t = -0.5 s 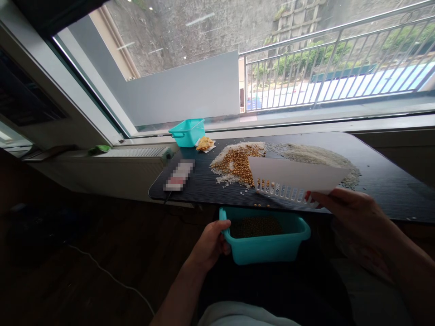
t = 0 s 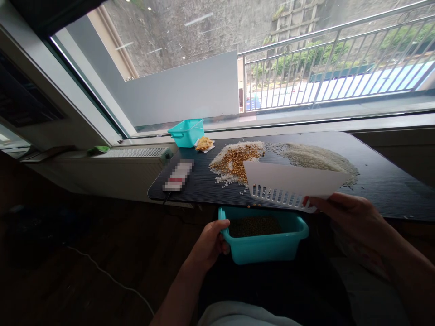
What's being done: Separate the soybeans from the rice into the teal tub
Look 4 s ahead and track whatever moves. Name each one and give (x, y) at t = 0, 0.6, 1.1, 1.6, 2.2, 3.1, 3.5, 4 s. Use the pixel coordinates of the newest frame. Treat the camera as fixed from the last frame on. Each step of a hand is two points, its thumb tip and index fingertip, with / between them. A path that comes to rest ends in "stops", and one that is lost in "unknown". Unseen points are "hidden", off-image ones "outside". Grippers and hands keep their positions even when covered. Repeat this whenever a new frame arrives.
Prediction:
right hand: (310, 203)/(304, 199) (311, 184)/(311, 190) (305, 186)/(306, 192) (300, 187)/(299, 193) (308, 199)/(302, 197) (273, 197)/(268, 197) (295, 189)/(294, 194) (290, 191)/(289, 195)

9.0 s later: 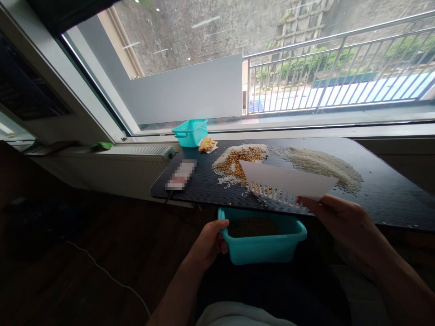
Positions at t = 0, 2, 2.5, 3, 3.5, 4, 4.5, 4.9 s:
right hand: (302, 202)/(302, 206) (322, 203)/(318, 207) unknown

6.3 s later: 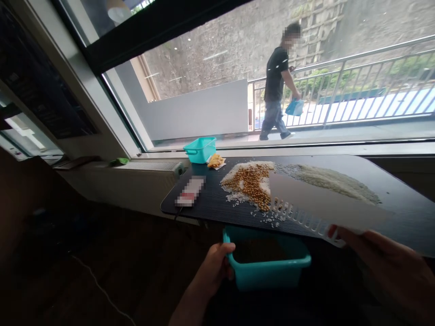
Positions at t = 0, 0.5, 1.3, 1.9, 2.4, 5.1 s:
left hand: (235, 242)/(229, 257) (241, 242)/(233, 256) (241, 243)/(232, 258) (240, 244)/(234, 259) (239, 244)/(233, 257) (245, 243)/(238, 255)
right hand: (339, 235)/(335, 234) (318, 238)/(307, 237) (350, 211)/(347, 220) (335, 217)/(330, 223) (327, 218)/(324, 224) (286, 186)/(288, 192)

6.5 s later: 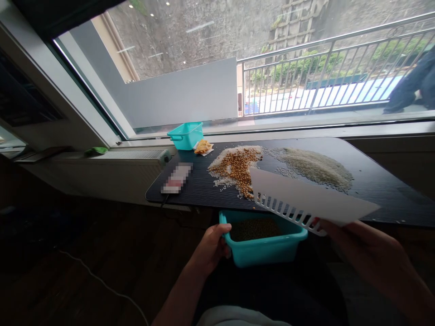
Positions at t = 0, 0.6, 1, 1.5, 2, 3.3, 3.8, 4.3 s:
left hand: (232, 224)/(225, 237) (232, 224)/(224, 239) (232, 223)/(224, 238) (232, 223)/(225, 237) (232, 223)/(225, 236) (197, 223)/(191, 238) (202, 222)/(194, 239) (191, 220)/(184, 238)
right hand: (320, 227)/(313, 220) (318, 216)/(313, 211) (316, 215)/(311, 211) (315, 215)/(310, 209) (315, 222)/(309, 218) (293, 203)/(292, 207) (284, 213)/(281, 213) unknown

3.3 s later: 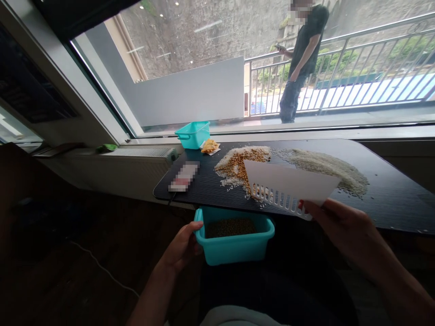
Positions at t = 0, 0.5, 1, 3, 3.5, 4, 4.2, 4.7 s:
left hand: (203, 221)/(197, 236) (208, 221)/(200, 237) (197, 219)/(190, 235) (171, 217)/(164, 232) (177, 219)/(169, 236) (188, 217)/(179, 233) stops
right hand: (303, 205)/(302, 209) (294, 216)/(290, 216) unknown

